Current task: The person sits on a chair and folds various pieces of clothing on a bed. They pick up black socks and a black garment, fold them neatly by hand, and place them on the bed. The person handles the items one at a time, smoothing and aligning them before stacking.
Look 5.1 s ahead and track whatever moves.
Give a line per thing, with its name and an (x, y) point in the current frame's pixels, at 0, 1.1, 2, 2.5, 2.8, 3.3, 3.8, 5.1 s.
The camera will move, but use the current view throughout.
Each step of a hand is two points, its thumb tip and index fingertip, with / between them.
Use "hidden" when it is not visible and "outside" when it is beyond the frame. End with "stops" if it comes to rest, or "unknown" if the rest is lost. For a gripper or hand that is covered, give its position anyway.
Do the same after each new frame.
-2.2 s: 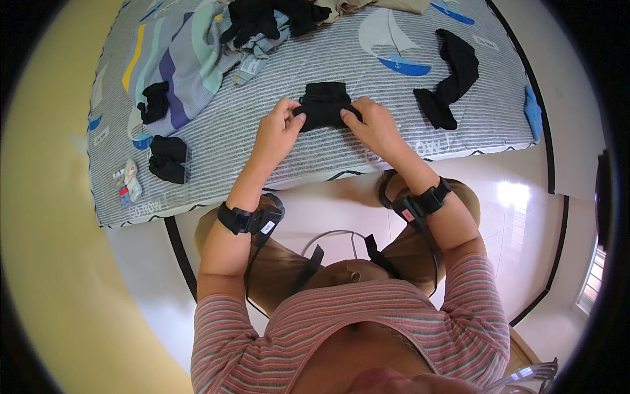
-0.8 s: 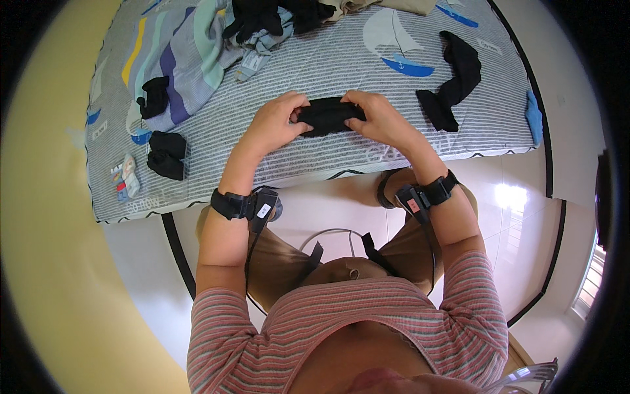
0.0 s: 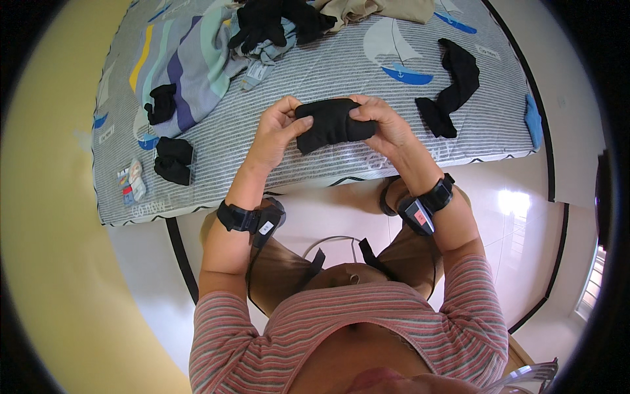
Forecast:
black sock bundle: (333, 124) (326, 128) (326, 139) (326, 141) (325, 138) (323, 124) (320, 121) (316, 126)
left hand: (312, 120)/(306, 117) (312, 130)/(311, 117) (310, 139)/(292, 135) (302, 151)/(298, 141) (302, 148)/(297, 136) (300, 131)/(293, 129) (304, 131)/(295, 130) (301, 138)/(297, 125)
right hand: (352, 111)/(344, 105) (341, 124)/(342, 114) (348, 143)/(354, 131) (353, 157)/(351, 138) (353, 146)/(353, 130) (346, 128)/(351, 114) (344, 127)/(346, 113) (336, 134)/(345, 124)

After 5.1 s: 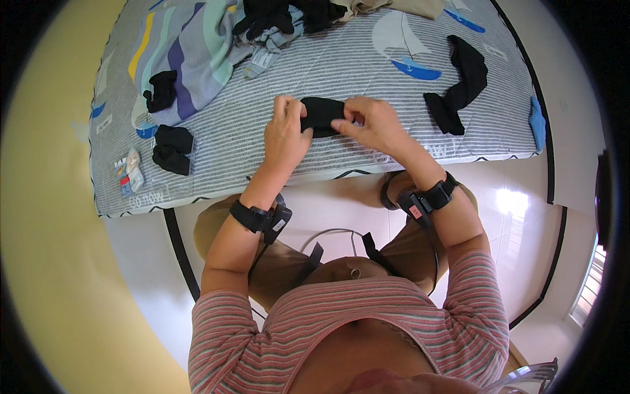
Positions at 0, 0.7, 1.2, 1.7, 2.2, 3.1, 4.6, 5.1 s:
black sock bundle: (322, 116) (328, 121) (334, 109) (326, 115) (290, 116) (177, 172) (174, 171) (211, 158)
left hand: (305, 128)/(302, 115) (305, 111)/(310, 95) (318, 115)/(318, 109) (304, 107)/(309, 103) (279, 132)/(279, 108) (169, 175)/(168, 163) (197, 129)/(183, 113) (179, 144)/(180, 134)
right hand: (342, 126)/(352, 116) (335, 117)/(326, 96) (343, 101)/(338, 89) (338, 99)/(334, 92) (297, 123)/(291, 107) (284, 125)/(282, 121) (283, 127)/(280, 125) (285, 128)/(280, 117)

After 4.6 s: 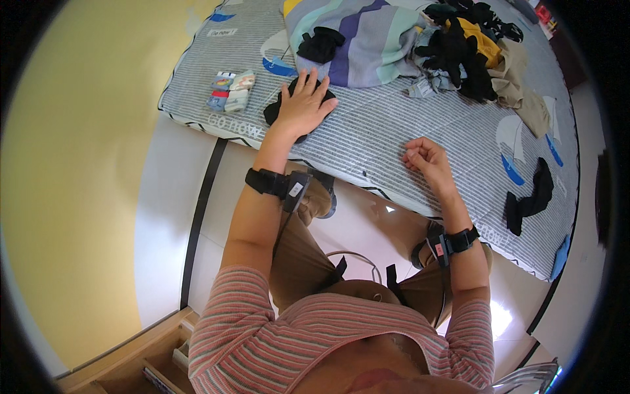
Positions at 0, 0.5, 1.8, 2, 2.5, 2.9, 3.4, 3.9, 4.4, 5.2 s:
black sock bundle: (283, 119) (322, 132) (431, 183) (432, 184) (445, 185) (450, 178) stops
rolled black sock: (299, 111) (299, 111) (449, 169) (447, 170) (452, 169) (450, 165) (458, 143) (462, 160) (476, 138) (445, 154)
rolled black sock with gray logo: (324, 94) (324, 94) (456, 135) (453, 135) (453, 139) (467, 142) (471, 142) (476, 142) (482, 143) (482, 143)
left hand: (335, 100)/(326, 78) (305, 100)/(307, 92) (421, 165)/(430, 155) (419, 166)/(429, 157) (426, 164)/(431, 156) (430, 151)/(432, 142) (431, 129)/(436, 132) (438, 141)/(444, 124) (418, 156)/(425, 129) (414, 166)/(416, 159)
right hand: (409, 151)/(406, 148) (412, 153)/(410, 142) (462, 161)/(462, 149) (455, 164)/(455, 152) (448, 158)/(454, 139) (461, 160)/(465, 142) (441, 159)/(452, 143) (455, 161)/(456, 150) (467, 149)/(473, 134) (437, 161)/(440, 145)

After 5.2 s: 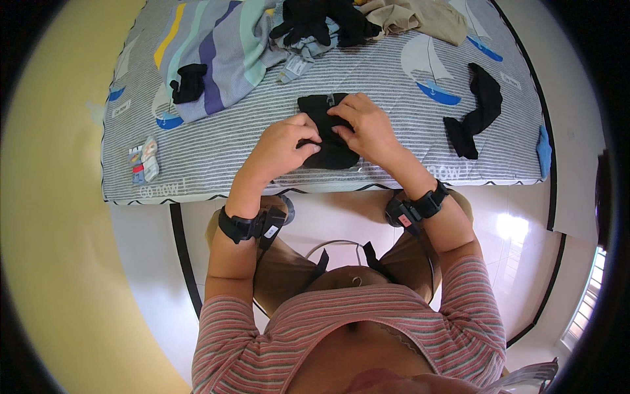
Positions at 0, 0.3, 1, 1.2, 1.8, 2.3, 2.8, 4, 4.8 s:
black sock bundle: (330, 157) (328, 148) (331, 130) (327, 141) (330, 132) (330, 137) (330, 138) (330, 130) (323, 130)
rolled black sock: (330, 125) (332, 121) (331, 115) (330, 114) (330, 109) (330, 113) (329, 113) (328, 107) (322, 107)
rolled black sock with gray logo: (323, 102) (323, 102) (323, 102) (323, 102) (329, 94) (330, 94) (330, 93) (329, 88) (310, 89)
left hand: (316, 149)/(316, 141) (312, 139)/(311, 131) (317, 128)/(310, 86) (321, 155)/(324, 115) (316, 139)/(315, 109) (313, 143)/(319, 128) (312, 146)/(315, 127) (310, 136)/(302, 121) (323, 145)/(325, 94)
right hand: (341, 130)/(334, 114) (354, 111)/(352, 99) (346, 135)/(335, 113) (343, 140)/(334, 120) (349, 144)/(346, 117) (357, 145)/(347, 129) (352, 148)/(341, 131) (357, 140)/(361, 122) (343, 139)/(338, 92)

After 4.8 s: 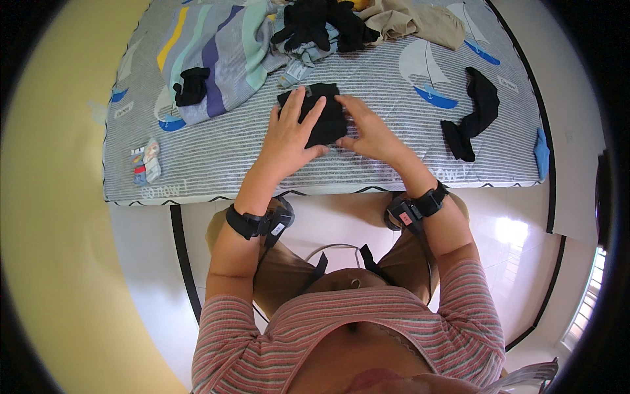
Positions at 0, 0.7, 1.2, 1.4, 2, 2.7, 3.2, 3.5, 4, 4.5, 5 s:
black sock bundle: (323, 133) (242, 138) (239, 151) stops
rolled black sock: (322, 111) (242, 123) (232, 132) stops
rolled black sock with gray logo: (310, 93) (240, 107) (233, 113) stops
long black garment: (478, 117) (491, 123) (466, 132) (419, 130) (396, 128) (399, 116) (412, 110) (402, 130) (413, 110) (397, 140) (395, 133)
left hand: (323, 148)/(325, 99) (255, 144)/(248, 109) (316, 124)/(313, 102) (334, 115)/(324, 95) (331, 134)/(323, 102) (312, 122)/(300, 105) (307, 113)/(300, 91) (314, 122)/(304, 99) (308, 111)/(302, 91) (302, 112)/(297, 96) (301, 113)/(294, 98)
right hand: (342, 142)/(338, 97) (436, 131)/(457, 106) (391, 135)/(388, 111) (419, 114)/(423, 94) (427, 106)/(429, 91) (440, 118)/(451, 123) (466, 121)/(467, 109) (464, 116)/(465, 110) (479, 117)/(481, 103) (447, 126)/(458, 113) (468, 123)/(465, 115)

